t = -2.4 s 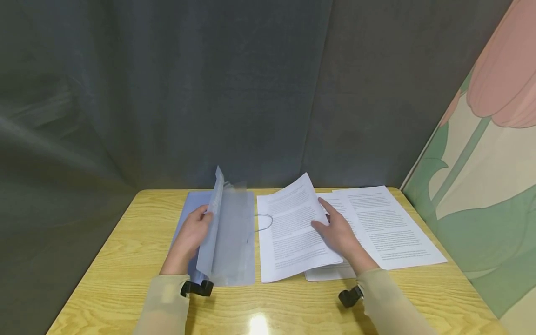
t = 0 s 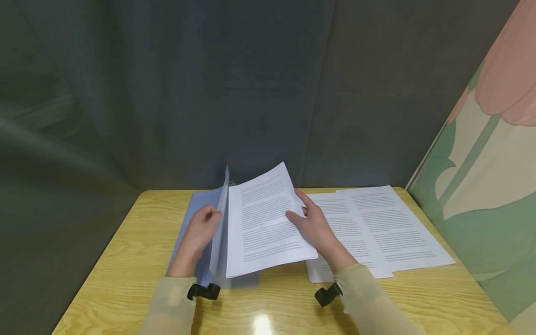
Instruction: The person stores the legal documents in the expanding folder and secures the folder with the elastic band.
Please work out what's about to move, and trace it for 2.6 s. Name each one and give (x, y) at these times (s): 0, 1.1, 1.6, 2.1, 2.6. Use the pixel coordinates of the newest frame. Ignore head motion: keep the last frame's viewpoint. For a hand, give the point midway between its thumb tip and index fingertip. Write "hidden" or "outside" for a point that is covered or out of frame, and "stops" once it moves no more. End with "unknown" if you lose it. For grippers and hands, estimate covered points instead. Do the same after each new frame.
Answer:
printed white document: (265, 221) (256, 220) (248, 222) (245, 224) (243, 226)
right hand: (298, 200) (286, 199) (280, 203) (275, 205) (268, 208)

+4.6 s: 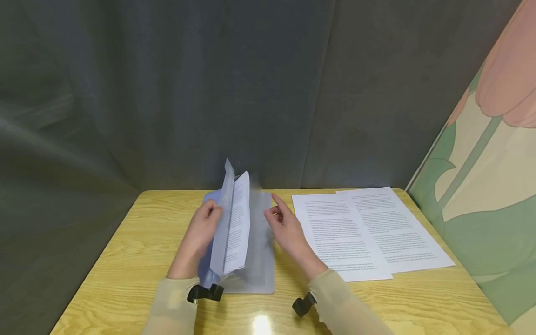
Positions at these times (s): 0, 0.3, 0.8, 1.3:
right hand: (275, 202) (287, 202) (316, 205) (339, 210)

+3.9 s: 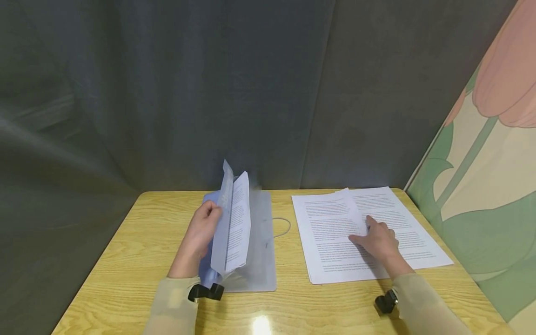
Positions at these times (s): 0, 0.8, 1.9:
printed white document: (338, 235) (333, 238) (325, 223)
right hand: (367, 227) (362, 224) (359, 206)

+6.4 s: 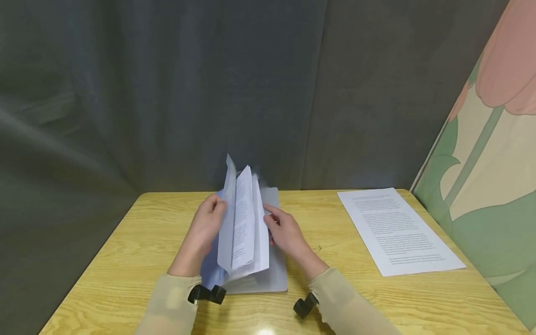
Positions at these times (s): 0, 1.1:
right hand: (270, 211) (287, 206)

